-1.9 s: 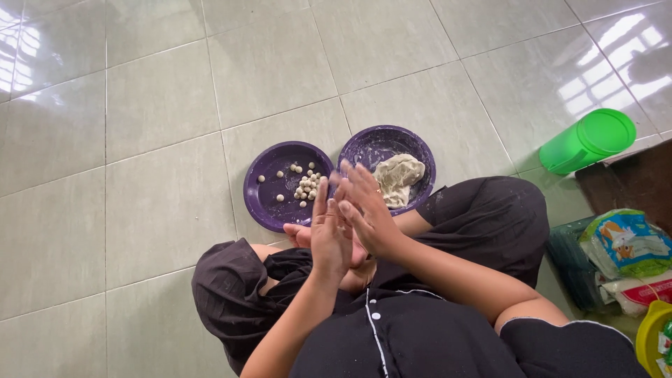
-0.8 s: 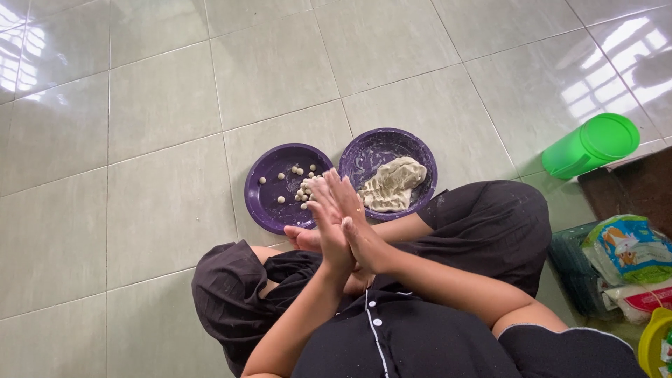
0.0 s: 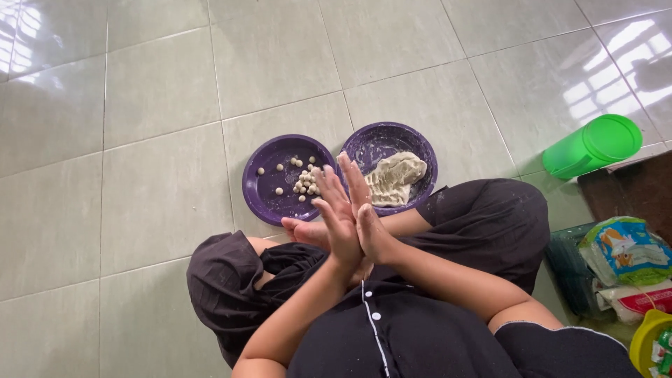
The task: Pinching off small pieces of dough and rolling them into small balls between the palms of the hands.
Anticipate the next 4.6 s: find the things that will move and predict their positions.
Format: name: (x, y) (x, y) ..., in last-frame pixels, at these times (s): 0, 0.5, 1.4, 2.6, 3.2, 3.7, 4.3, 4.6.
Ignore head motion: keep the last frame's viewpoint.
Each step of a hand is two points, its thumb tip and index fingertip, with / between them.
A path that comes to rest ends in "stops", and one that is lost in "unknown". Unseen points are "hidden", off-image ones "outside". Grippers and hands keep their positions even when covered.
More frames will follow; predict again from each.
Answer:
small pale dough ball: hidden (353, 225) (360, 224) (356, 227) (365, 226) (359, 230) (356, 225) (335, 213)
left hand: (314, 198)/(318, 165) (311, 198)/(320, 160) (314, 216)/(321, 168) (312, 211)/(323, 165) (321, 210)/(332, 167) (315, 212)/(325, 170) (317, 211)/(321, 169) (330, 205)/(317, 172)
right hand: (361, 204)/(354, 157) (370, 202)/(345, 159) (379, 183)/(355, 148) (366, 195)/(342, 159) (355, 196)/(350, 147) (380, 189)/(353, 145) (375, 182)/(351, 151) (354, 202)/(335, 167)

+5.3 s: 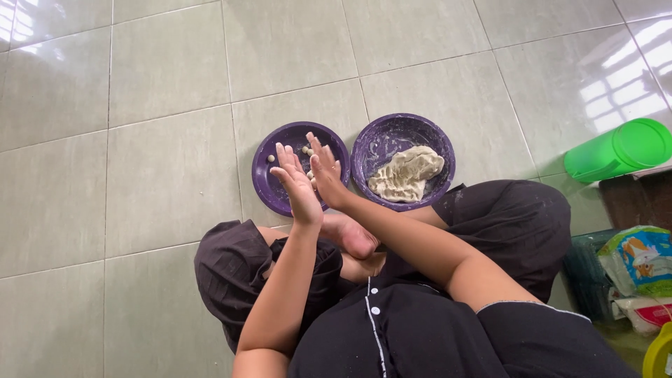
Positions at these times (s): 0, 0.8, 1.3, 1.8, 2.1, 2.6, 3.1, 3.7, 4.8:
left hand: (277, 175)/(280, 146) (382, 194)/(385, 179) (387, 186)/(389, 191) (388, 181)/(384, 178) (388, 187)/(386, 174) (365, 193)/(366, 171) (371, 188)/(360, 161) (353, 194)/(347, 171) (349, 193)/(338, 165)
right hand: (314, 155)/(309, 133) (399, 183)/(399, 178) (405, 185)/(405, 186) (395, 191)/(392, 181) (390, 178)/(393, 172) (381, 197)/(378, 189) (386, 192)/(382, 156) (388, 177)/(371, 144) (395, 173)/(380, 142)

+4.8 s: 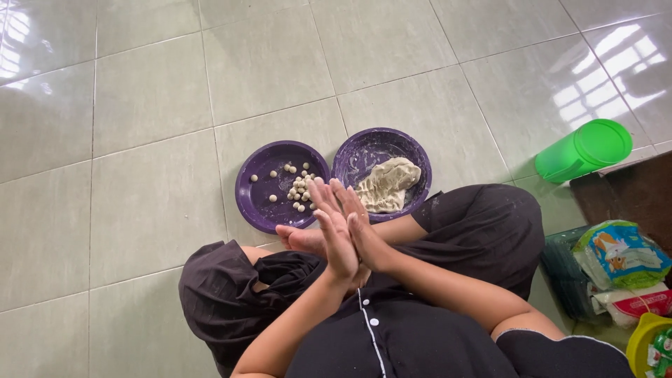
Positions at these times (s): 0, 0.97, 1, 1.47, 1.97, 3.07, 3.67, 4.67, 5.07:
small pale dough ball: hidden hidden hidden (368, 232) (365, 234) (361, 233) (362, 233) (346, 232) (324, 214)
left hand: (320, 212)/(310, 184) (328, 209)/(321, 178) (330, 210)/(324, 178) (336, 212)/(332, 178) (320, 216)/(350, 187) (329, 215)/(333, 190) (328, 206)/(344, 181) (313, 198)/(326, 178) (291, 198)/(300, 171)
right hand: (363, 190)/(349, 160) (367, 187)/(347, 159) (372, 184)/(351, 155) (382, 189)/(359, 150) (372, 194)/(356, 153) (371, 202)/(354, 165) (378, 201)/(354, 153) (346, 205)/(334, 175) (334, 193)/(320, 168)

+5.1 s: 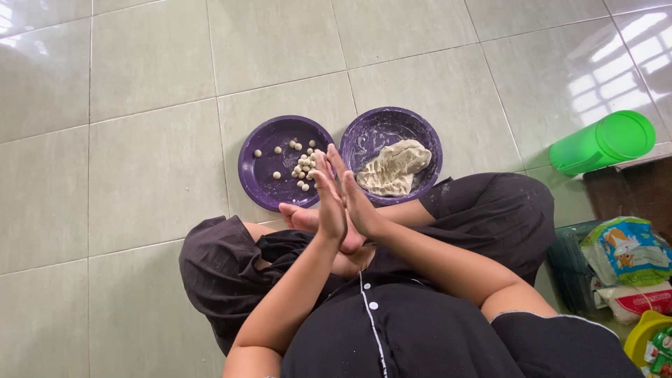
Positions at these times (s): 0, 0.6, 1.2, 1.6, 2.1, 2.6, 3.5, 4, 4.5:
small pale dough ball: (332, 192) (303, 168) hidden hidden hidden hidden hidden hidden hidden
small pale dough ball: hidden hidden hidden hidden (389, 180) (380, 170) (360, 207) hidden hidden
left hand: (299, 173)/(309, 145) (266, 166)/(268, 143) (384, 184)/(380, 178) (380, 179)/(381, 184) (386, 181)/(388, 180) (383, 178)/(377, 164) (339, 174)/(349, 153) (343, 176)/(336, 153) (355, 184)/(361, 154)
right hand: (345, 170)/(330, 143) (301, 119)/(287, 105) (395, 173)/(398, 169) (397, 181)/(399, 179) (396, 185)/(394, 181) (384, 174)/(385, 169) (359, 212)/(359, 206) (375, 184)/(367, 141) (380, 187)/(360, 146)

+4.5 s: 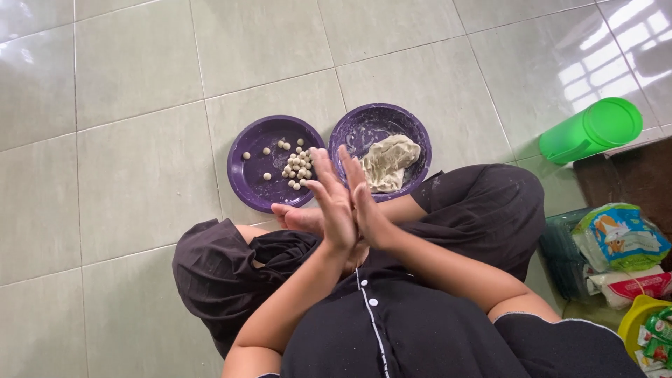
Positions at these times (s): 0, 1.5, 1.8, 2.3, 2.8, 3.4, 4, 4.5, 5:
small pale dough ball: hidden hidden (373, 217) (376, 215) (369, 215) (361, 215) (371, 212) (356, 216) (355, 215)
left hand: (336, 184)/(343, 154) (333, 199)/(345, 161) (328, 201)/(354, 166) (331, 198)/(356, 161) (329, 195)/(352, 157) (322, 191)/(342, 153) (333, 193)/(350, 152) unknown
right hand: (361, 186)/(342, 146) (396, 182)/(355, 133) (399, 173)/(357, 131) (406, 173)/(364, 125) (394, 179)/(359, 133) (383, 190)/(354, 149) (387, 173)/(361, 129) (375, 184)/(343, 145) (371, 189)/(344, 154)

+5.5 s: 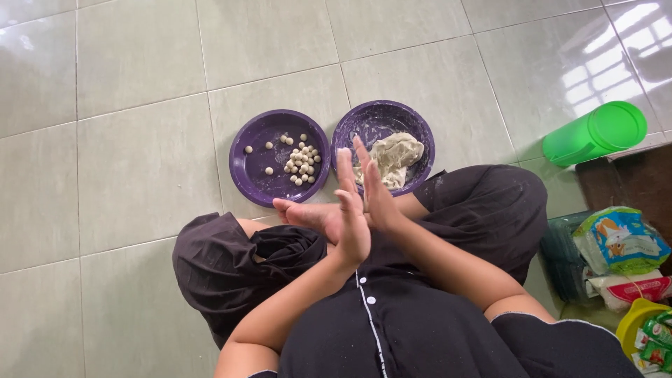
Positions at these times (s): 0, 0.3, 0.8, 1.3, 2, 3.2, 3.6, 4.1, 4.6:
right hand: (372, 169)/(354, 144) (336, 185)/(331, 159) (292, 136)/(300, 119) (371, 179)/(371, 173) (370, 181)/(372, 179) (366, 181)/(367, 171) (347, 204)/(341, 188) (341, 189)/(336, 149) unknown

